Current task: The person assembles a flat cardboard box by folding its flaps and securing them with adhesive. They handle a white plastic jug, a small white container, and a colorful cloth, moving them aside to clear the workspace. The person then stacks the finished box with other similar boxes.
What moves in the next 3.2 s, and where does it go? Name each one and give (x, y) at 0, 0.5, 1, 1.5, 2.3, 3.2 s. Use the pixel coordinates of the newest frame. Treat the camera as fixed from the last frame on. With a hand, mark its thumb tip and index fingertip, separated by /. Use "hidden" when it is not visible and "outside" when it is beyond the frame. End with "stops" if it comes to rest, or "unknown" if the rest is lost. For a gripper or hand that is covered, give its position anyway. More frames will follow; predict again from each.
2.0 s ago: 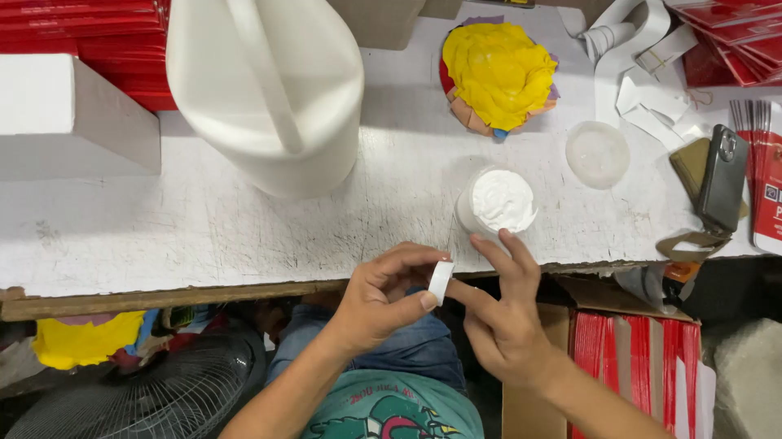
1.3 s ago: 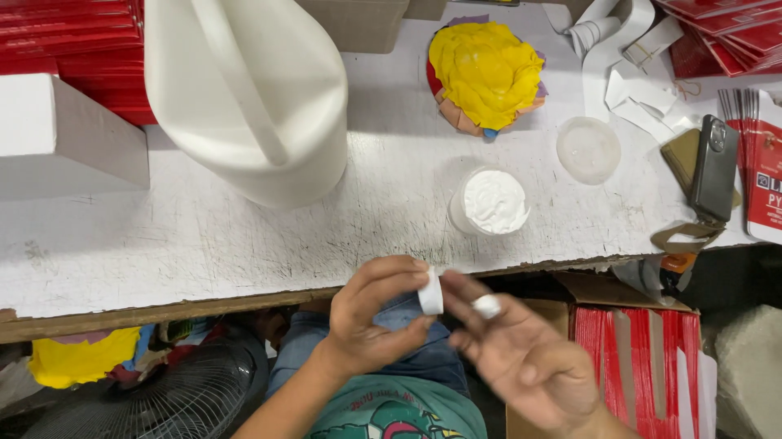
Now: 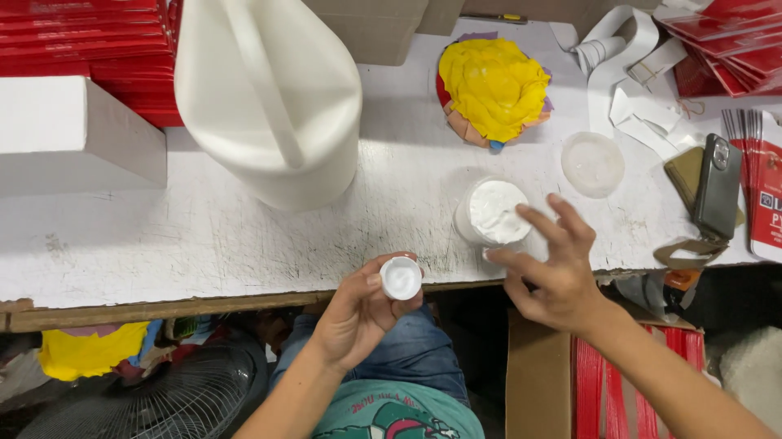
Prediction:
small white bottle cap: (401, 278) (413, 282) (235, 227) outside outside outside
large white plastic jug: (271, 100) (271, 100) (271, 100) (271, 100) (271, 100) (242, 103)
left hand: (378, 276)/(411, 260) (411, 311)/(385, 242) (245, 256)/(127, 174) outside outside outside
right hand: (515, 265)/(495, 257) (513, 307)/(503, 251) (528, 142)/(541, 98) (486, 133)/(511, 83) (528, 41)/outside (286, 40)/outside

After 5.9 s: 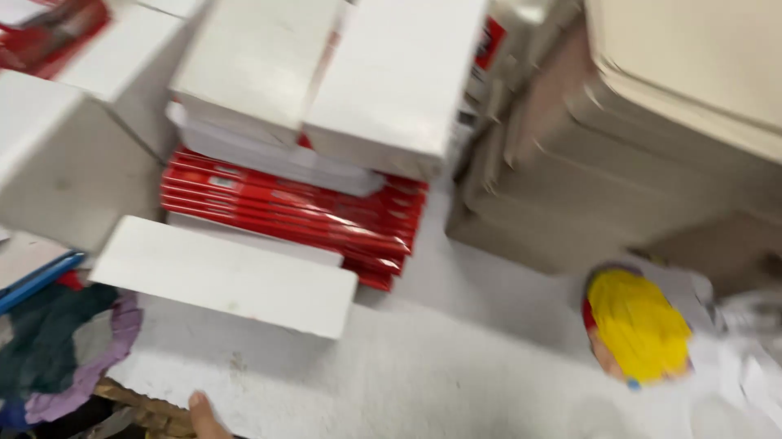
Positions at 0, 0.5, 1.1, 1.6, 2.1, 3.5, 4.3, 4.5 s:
yellow multicolored round cloth: (635, 324) (635, 324) (525, 350) outside outside outside outside outside
small tub of white glue: (605, 422) (605, 422) (605, 422) (605, 422) (605, 422) (605, 422) outside outside

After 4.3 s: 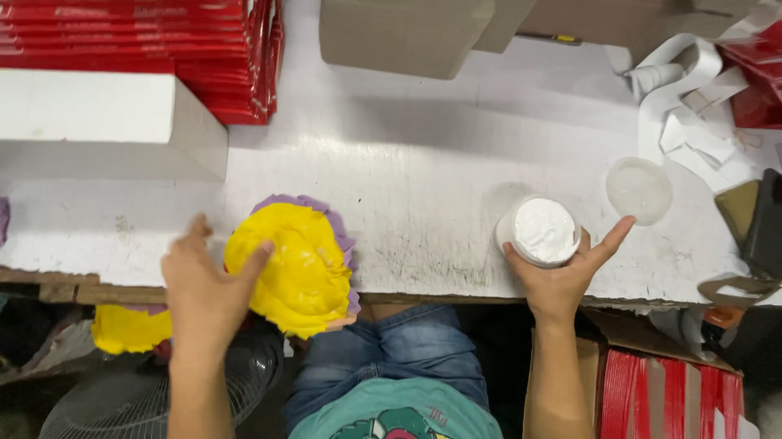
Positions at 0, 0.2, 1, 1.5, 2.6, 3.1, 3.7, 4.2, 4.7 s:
yellow multicolored round cloth: (293, 266) (304, 261) (448, 231) (542, 315) (426, 365) (429, 311) (677, 183) (499, 218) (499, 218)
small tub of white glue: (540, 232) (576, 228) (655, 249) (663, 234) stops
round translucent plastic lid: (639, 190) (639, 190) (639, 190) (639, 190) (639, 190) (639, 190) (639, 190) (639, 190) (630, 159)
left hand: (258, 244)/(216, 227) (275, 252)/(256, 245) (497, 264)/(490, 226) (527, 315)/(539, 312) (438, 327)/(442, 346) (412, 269)/(421, 247) (417, 253)/(431, 268) (428, 265)/(420, 273) (454, 283)/(449, 244)
right hand: (509, 245)/(634, 223) (537, 244)/(670, 232) (612, 254)/(743, 277) (676, 327)/(765, 337) (499, 339)/(455, 347) (473, 316)/(469, 297) (724, 189)/(771, 152) (665, 156)/(680, 174) (613, 190)/(655, 104)

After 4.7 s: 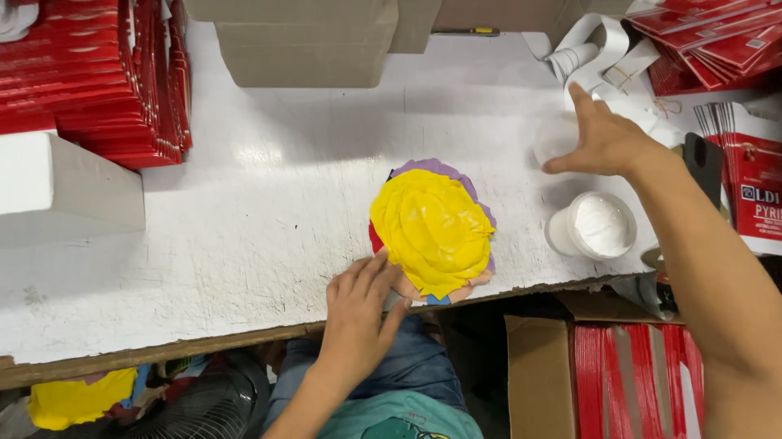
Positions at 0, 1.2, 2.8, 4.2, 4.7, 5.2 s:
yellow multicolored round cloth: (433, 232) (500, 193) (478, 123) (550, 98) (545, 103) (545, 103)
round translucent plastic lid: (561, 144) (544, 222) stops
left hand: (406, 302)/(394, 264) (469, 232)/(458, 192) (471, 197)/(451, 151) unknown
right hand: (549, 178)/(576, 87) (566, 245)/(682, 233) (559, 237)/(675, 231) (510, 106)/(495, 130) (509, 117)/(497, 131) (500, 109)/(512, 94)

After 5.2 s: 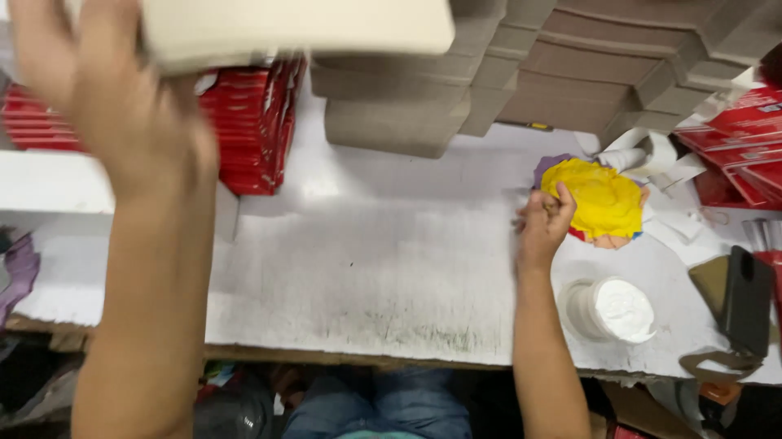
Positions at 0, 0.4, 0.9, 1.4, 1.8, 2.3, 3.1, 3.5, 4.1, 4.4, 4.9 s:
bunch of red printed box blanks: hidden (271, 287) (274, 336) (249, 288) (224, 282) (252, 271) (357, 356) (357, 344) (546, 254) (539, 227) (522, 211)
right hand: (541, 196)/(554, 185) (559, 201)/(517, 180) (479, 277)/(487, 223) (529, 267)/(547, 233) (548, 266)/(567, 233) (535, 246)/(549, 225) (437, 292)/(397, 270) (439, 305)/(425, 284) (499, 257)/(470, 243) (511, 248)/(483, 235) (498, 240)/(479, 233)

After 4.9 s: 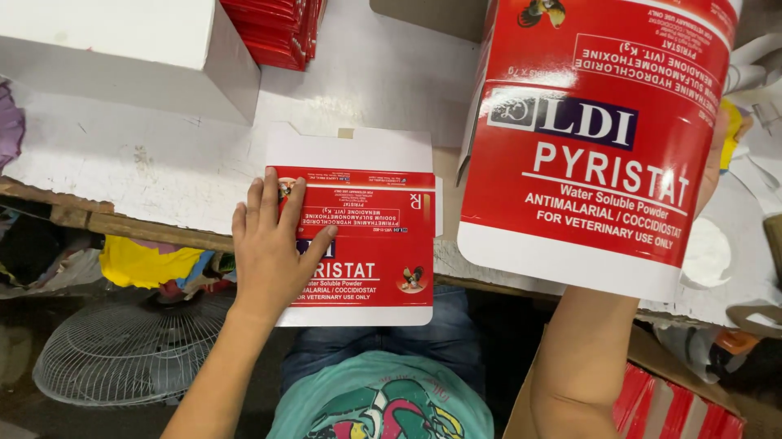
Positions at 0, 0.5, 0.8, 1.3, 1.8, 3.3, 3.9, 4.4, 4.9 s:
bunch of red printed box blanks: (596, 134) (600, 136) (589, 131) (586, 125) (495, 173) (628, 169) (520, 135) (486, 129) (486, 132)
red Pyristat box blank: (352, 229) (352, 229) (353, 230) (350, 229) (443, 276) stops
left hand: (333, 231)/(298, 180) (334, 232)/(299, 181) (317, 214)/(304, 180) (317, 220)/(303, 176) (327, 193)/(316, 161) (344, 234)/(306, 175) (347, 236)/(308, 177) stops
right hand: (559, 164)/(538, 155) (667, 124)/(631, 114) (698, 127)/(657, 118) (726, 124)/(686, 114) (626, 146)/(585, 127) outside (628, 136)/(589, 121) (581, 136)/(554, 119) (583, 138)/(554, 122)

